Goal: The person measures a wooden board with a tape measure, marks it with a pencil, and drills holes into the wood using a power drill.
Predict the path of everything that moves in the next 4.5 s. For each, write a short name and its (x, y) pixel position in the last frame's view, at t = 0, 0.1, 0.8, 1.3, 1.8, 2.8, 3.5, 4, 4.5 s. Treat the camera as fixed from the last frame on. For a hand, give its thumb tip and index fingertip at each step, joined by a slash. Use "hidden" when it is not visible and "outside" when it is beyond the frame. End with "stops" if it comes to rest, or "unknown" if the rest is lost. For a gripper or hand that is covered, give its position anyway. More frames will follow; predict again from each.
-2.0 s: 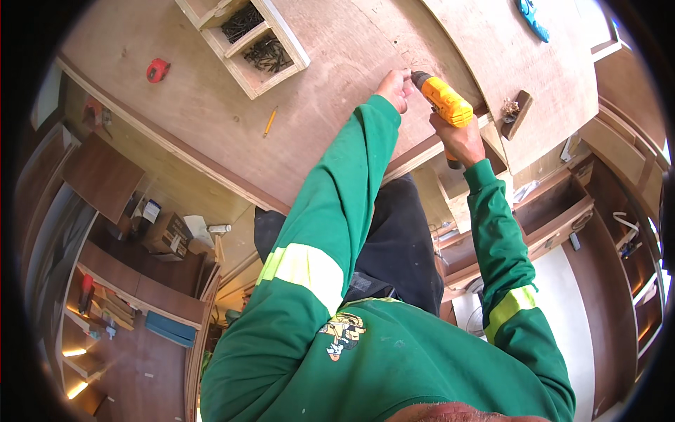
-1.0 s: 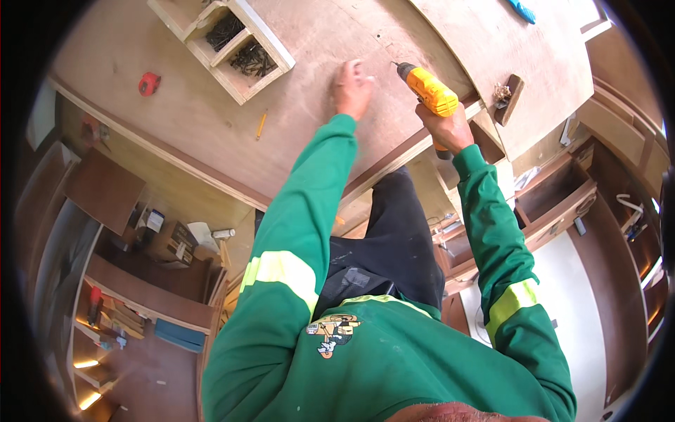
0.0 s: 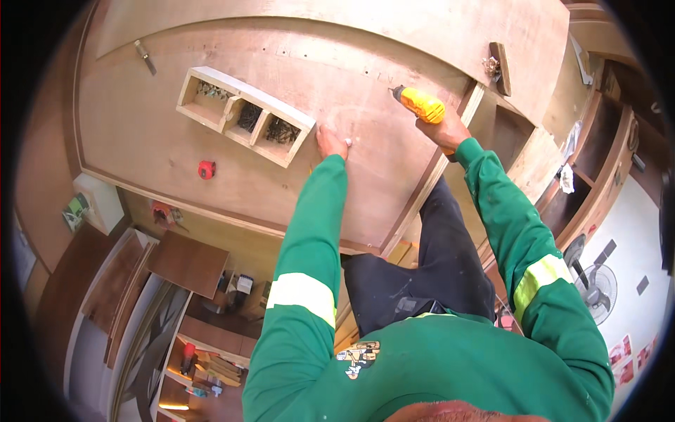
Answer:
yellow cordless drill: (422, 104) (422, 109) (429, 116) (422, 103) (422, 99) (410, 102) (405, 111) (418, 104) (420, 98)
left hand: (346, 137)/(328, 126) (362, 127)/(351, 126) (385, 90)/(389, 89) (381, 87)/(386, 86) (383, 85)/(387, 82) (360, 109)/(333, 89) (362, 113)/(336, 91) (366, 108)/(340, 87) (368, 106)/(342, 84)
right hand: (421, 123)/(419, 108) (420, 125)/(418, 110) (427, 129)/(427, 111) (419, 118)/(421, 105) (418, 113)/(421, 105) (409, 114)/(409, 98) (408, 124)/(414, 115) (412, 120)/(415, 113) (413, 117)/(417, 110)

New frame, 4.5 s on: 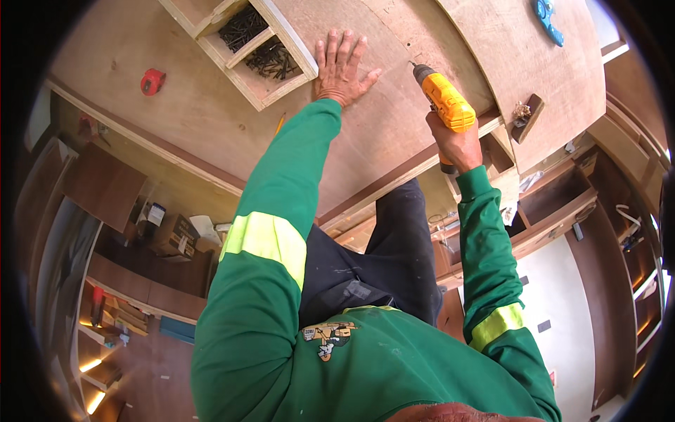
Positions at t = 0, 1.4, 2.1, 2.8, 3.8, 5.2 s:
yellow cordless drill: (448, 102) (443, 110) (435, 109) (435, 109) (444, 104) (439, 99)
right hand: (432, 116)/(437, 111) (429, 121)/(438, 111) (427, 120)/(437, 111) (428, 120)/(442, 113) (439, 115)/(448, 106) (446, 103)/(451, 93)

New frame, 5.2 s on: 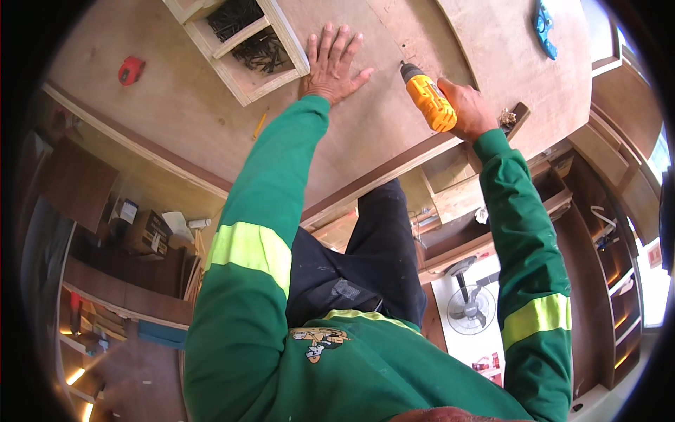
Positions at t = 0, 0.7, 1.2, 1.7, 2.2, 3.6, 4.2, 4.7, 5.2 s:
yellow cordless drill: (430, 102) (378, 221) (387, 207) (376, 214) (373, 204) (389, 112) stops
red tape measure: (131, 71) (131, 71) (131, 71) (131, 71) (131, 71) (140, 65) (331, 196) outside outside
yellow pencil: (259, 124) (259, 124) (259, 124) (259, 124) (259, 124) (251, 125) (354, 191) (465, 152) hidden
left hand: (370, 72)/(362, 36) (353, 132)/(365, 114) (262, 44)/(261, 45) (251, 41)/(249, 41) (248, 42)/(244, 42) (154, 64)/(147, 51) (331, 199)/(335, 163) outside (376, 0)/outside
right hand: (436, 107)/(442, 97) (388, 216)/(392, 203) (396, 203)/(404, 191) (384, 212)/(393, 201) (383, 200)/(389, 191) (263, 123)/(263, 118) (335, 182)/(328, 181) (463, 138)/(449, 134) (431, 144)/(414, 139)

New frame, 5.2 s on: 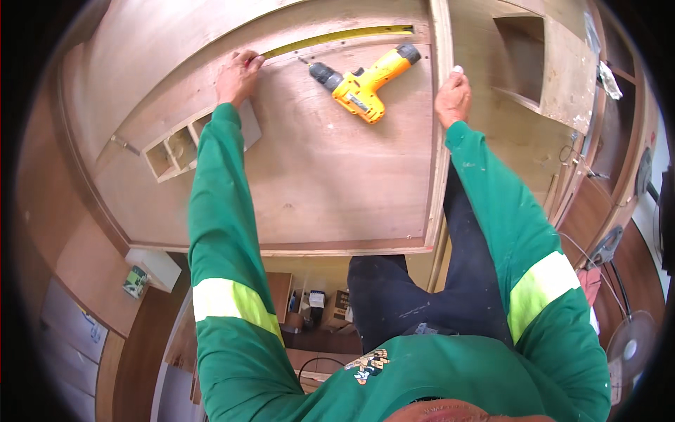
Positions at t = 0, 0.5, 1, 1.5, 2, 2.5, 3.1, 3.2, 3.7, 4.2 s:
red tape measure: (251, 61) (273, 57) (272, 57) (278, 63) (273, 128) (272, 191) (324, 238) (325, 237) stops
yellow pencil: hidden hidden hidden hidden hidden hidden (478, 194) (442, 228) (383, 230) (372, 232)
left hand: (262, 58)/(258, 57) (281, 53)/(278, 51) (279, 52)/(275, 52) (281, 60)/(278, 58) (247, 53)/(241, 55) (283, 187)/(279, 187) (328, 235)/(327, 233) (327, 234)/(327, 231) stops
right hand: (458, 67)/(451, 78) (461, 67)/(453, 75) (462, 67)/(454, 74) (463, 65)/(459, 72) (461, 63)/(456, 70) (462, 54)/(458, 68) (469, 179)/(456, 182) (444, 209)/(431, 213) (376, 229)/(378, 225) (368, 232)/(369, 228)

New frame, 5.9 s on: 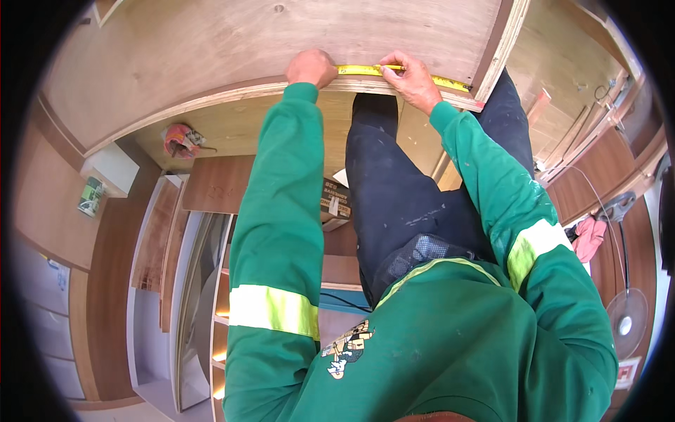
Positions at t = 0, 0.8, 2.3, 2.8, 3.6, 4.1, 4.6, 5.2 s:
red tape measure: (327, 69) (329, 66) (330, 69) (329, 69) (336, 67) (349, 58) (281, 47) (230, 61)
yellow pencil: (391, 66) (385, 64) (387, 68) (383, 67) (410, 57) (511, 166) (432, 187) (386, 189)
left hand: (329, 69)/(327, 66) (331, 67)/(327, 64) (330, 67)/(327, 66) (330, 67)/(327, 66) (332, 63)/(329, 61) (345, 55)/(343, 51) (293, 49)/(289, 52) (235, 63)/(234, 61)
right hand: (382, 68)/(382, 65) (377, 66)/(378, 62) (377, 69)/(378, 66) (377, 68)/(377, 63) (401, 58)/(401, 55) (504, 158)/(507, 152) (426, 185)/(427, 181) (382, 184)/(383, 182)

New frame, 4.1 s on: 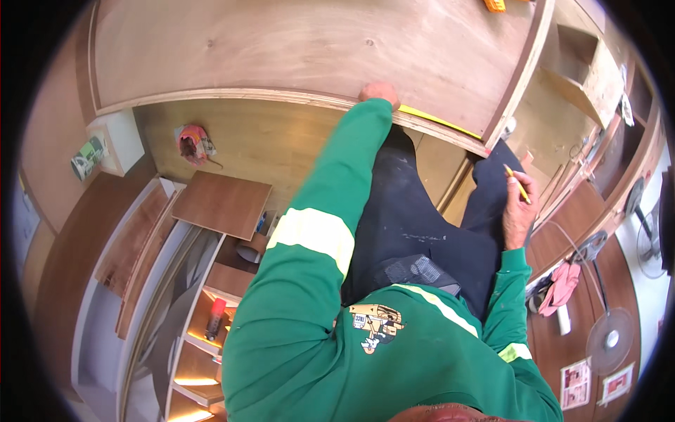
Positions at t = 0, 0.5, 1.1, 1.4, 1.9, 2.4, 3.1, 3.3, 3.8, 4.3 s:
red tape measure: (391, 103) (346, 76) (291, 74) (304, 81) (299, 84) (302, 85) (305, 86) (306, 86) (306, 86) (298, 89)
yellow pencil: (518, 185) (449, 215) (406, 217) (374, 201) (391, 189) (380, 142) (340, 79) stops
left hand: (390, 100)/(386, 97) (355, 81)/(348, 83) (297, 77)/(293, 75) (309, 83)/(307, 80) (306, 85)/(303, 82) (307, 85)/(303, 83) (312, 85)/(309, 82) (312, 85)/(309, 82) (312, 86)/(308, 83) (304, 89)/(301, 87)
right hand: (513, 179)/(514, 176) (444, 212)/(445, 209) (403, 212)/(404, 211) (371, 196)/(372, 194) (384, 183)/(385, 182) (372, 137)/(373, 135) (331, 80)/(333, 79) stops

